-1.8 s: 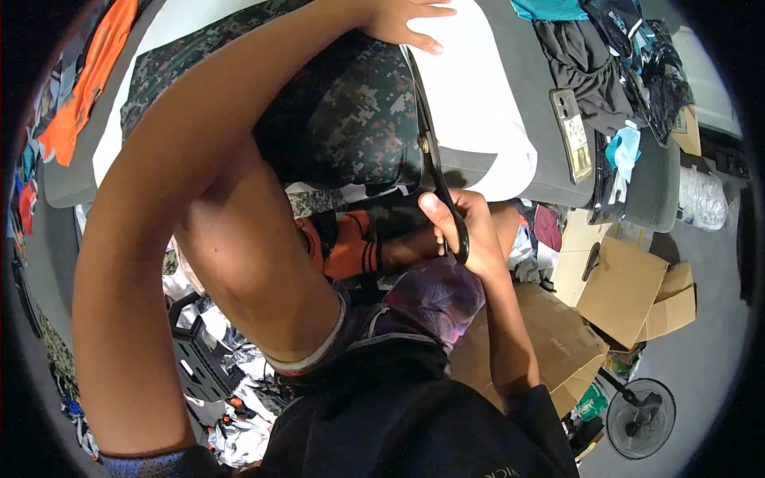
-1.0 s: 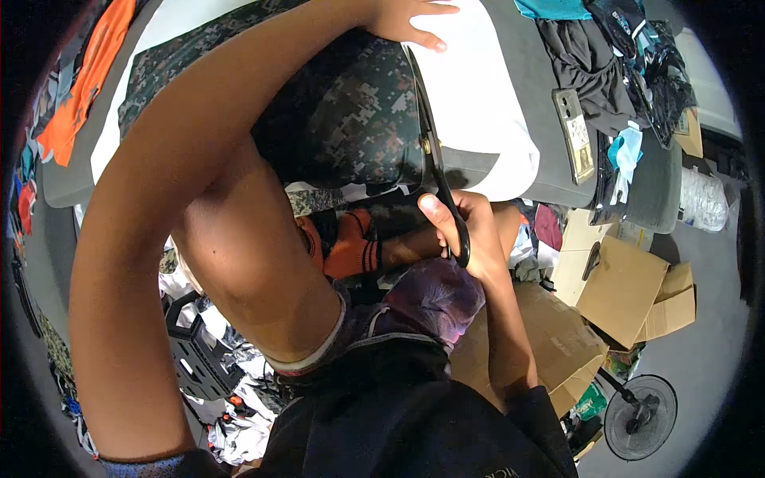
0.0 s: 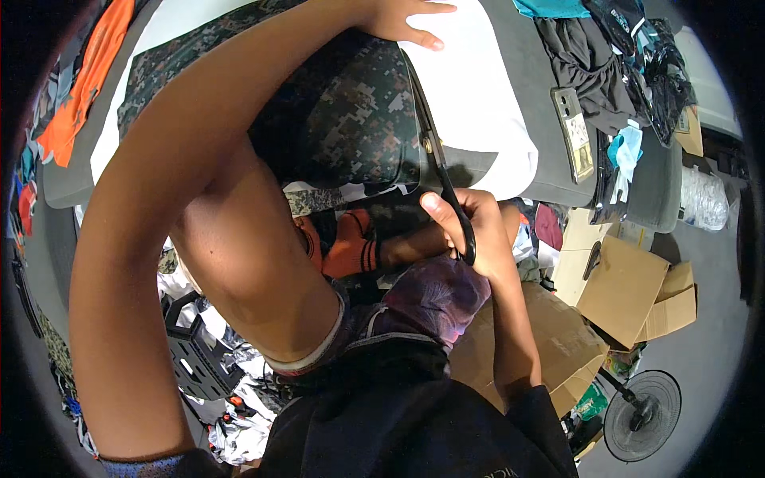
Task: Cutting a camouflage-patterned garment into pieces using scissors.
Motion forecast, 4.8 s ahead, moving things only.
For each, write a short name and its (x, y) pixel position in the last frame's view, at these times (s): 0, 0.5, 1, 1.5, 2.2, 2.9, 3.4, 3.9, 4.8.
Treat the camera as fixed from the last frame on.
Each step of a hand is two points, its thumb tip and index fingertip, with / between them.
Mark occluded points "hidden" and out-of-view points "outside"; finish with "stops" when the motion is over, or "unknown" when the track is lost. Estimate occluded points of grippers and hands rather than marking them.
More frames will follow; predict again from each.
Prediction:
black tailor scissors: (436, 160) (436, 159) (434, 142) (435, 130) (439, 127) (442, 126) (446, 125) (447, 124) (443, 105)
right hand: (428, 201)/(450, 231) (429, 201)/(461, 235) (437, 183)/(450, 216) (438, 167)/(452, 202) (442, 165)/(459, 199) (441, 166)/(471, 201) (449, 166)/(476, 196) (451, 166)/(478, 199) (456, 141)/(476, 177)

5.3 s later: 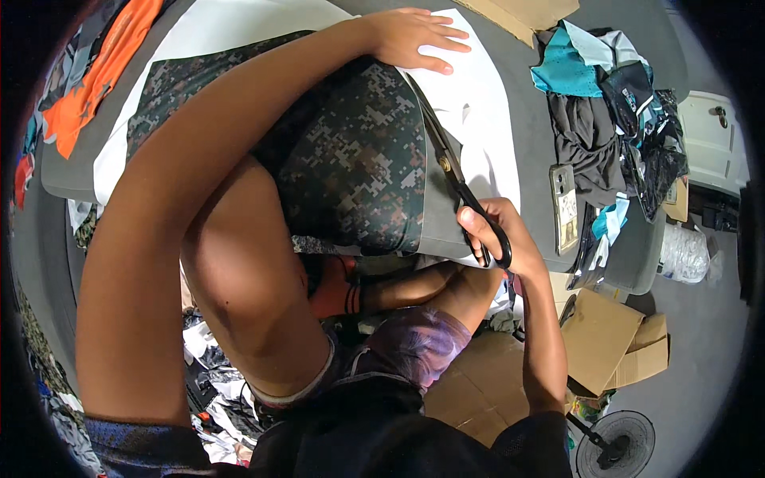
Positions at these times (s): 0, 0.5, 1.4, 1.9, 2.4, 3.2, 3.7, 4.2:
black tailor scissors: (452, 173) (453, 173) (459, 172) (461, 170) (463, 166) stops
right hand: (458, 213)/(474, 245) (458, 214)/(480, 243) (463, 213)/(485, 240) (470, 210)/(490, 239) (478, 205)/(495, 236) (473, 203)/(489, 234) (477, 199)/(493, 231) (478, 202)/(499, 228)

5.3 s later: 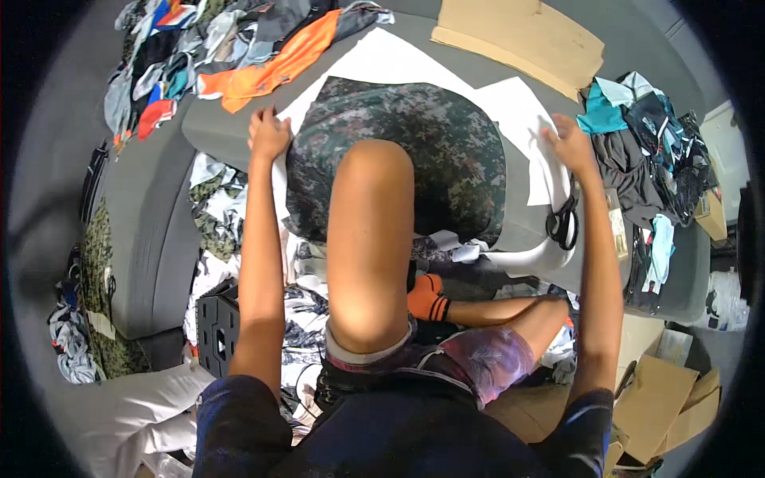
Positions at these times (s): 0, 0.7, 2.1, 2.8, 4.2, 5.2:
camouflage fabric with white border: (404, 131) (413, 149) (418, 141) (422, 138) (433, 138) (447, 148)
left hand: (285, 120)/(275, 107) (383, 32)/(384, 31) (375, 53)/(375, 48) (301, 204)/(287, 182) (399, 70)/(398, 70) (480, 90)/(471, 68)
right hand: (543, 133)/(550, 134) (526, 294)/(525, 297) (498, 96)/(500, 89) (506, 128)/(502, 108) (529, 205)/(535, 198) (541, 248)/(547, 247)

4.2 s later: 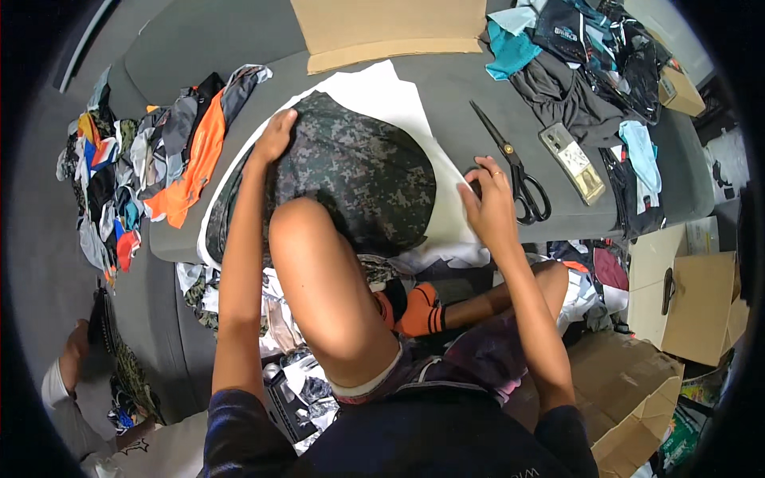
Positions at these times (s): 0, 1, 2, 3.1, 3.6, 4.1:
camouflage fabric with white border: (349, 167) (367, 169) (352, 170) (342, 184) (330, 177) (351, 172)
left hand: (295, 116)/(297, 114) (379, 92)/(365, 73) (336, 83)/(329, 74) (254, 186)/(240, 162) (240, 193)/(231, 179) (334, 95)/(331, 87)
right hand: (467, 189)/(470, 179) (496, 229)/(502, 225) (442, 206)/(445, 182) (428, 204)/(443, 175) (432, 217)/(444, 182) (450, 228)/(452, 196)

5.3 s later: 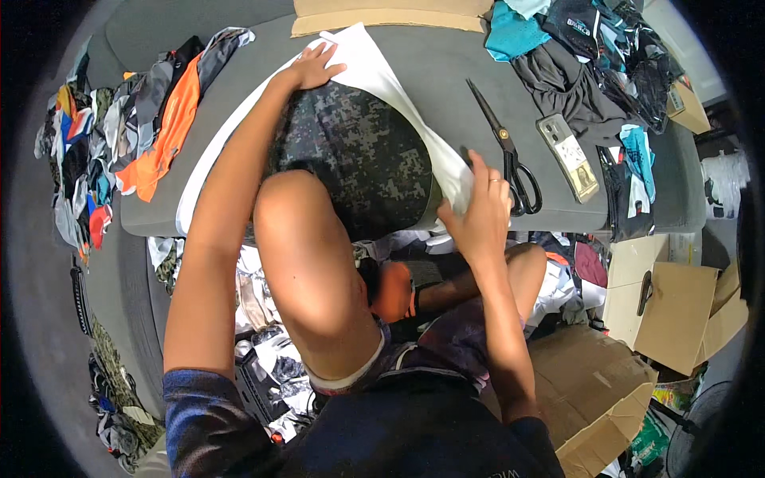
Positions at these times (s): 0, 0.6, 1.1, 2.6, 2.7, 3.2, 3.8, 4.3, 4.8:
black tailor scissors: (508, 147) (508, 147) (508, 147) (511, 234) (476, 206) (522, 166) (517, 141) (548, 148) (437, 270)
camouflage fabric with white border: (341, 143) (335, 147) (348, 154) (344, 149) (337, 151) (328, 161) (332, 164) (350, 174) (350, 174)
left hand: (344, 67)/(335, 46) (344, 66)/(334, 46) (350, 63)/(343, 43) (317, 65)/(305, 71) (306, 71)/(289, 77) (323, 69)/(302, 59) (396, 81)/(378, 48) (401, 81)/(374, 45) (443, 158)/(415, 101)
right hand: (450, 200)/(462, 168) (445, 208)/(455, 194) (516, 161)/(518, 158) (489, 276)/(492, 267) (455, 250)/(459, 246) (503, 200)/(514, 204) (520, 181)/(528, 179) (542, 174)/(549, 177) (429, 316)/(424, 316)

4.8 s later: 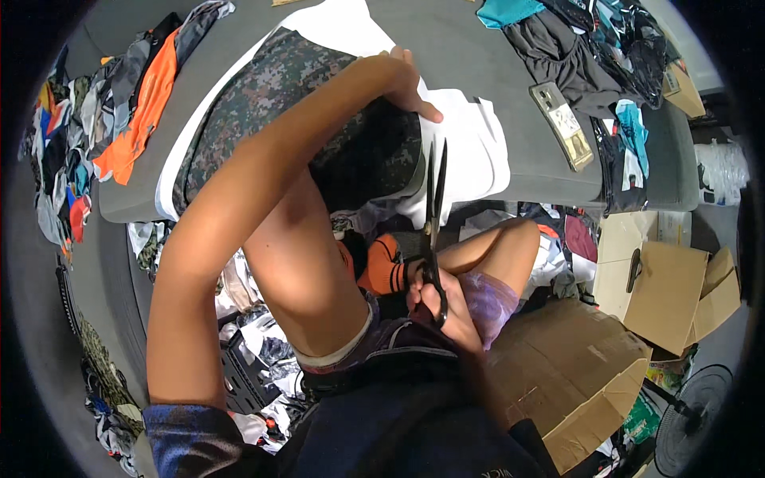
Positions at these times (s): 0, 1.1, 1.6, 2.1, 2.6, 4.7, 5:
black tailor scissors: (432, 237) (430, 208) (433, 200) (432, 201) (433, 199) (440, 198) (441, 198)
right hand: (423, 287)/(417, 287) (414, 258)/(427, 270) (419, 243)/(427, 257) (419, 242)/(427, 259) (421, 242)/(430, 260) (435, 242)/(446, 261) (437, 241)/(450, 262)

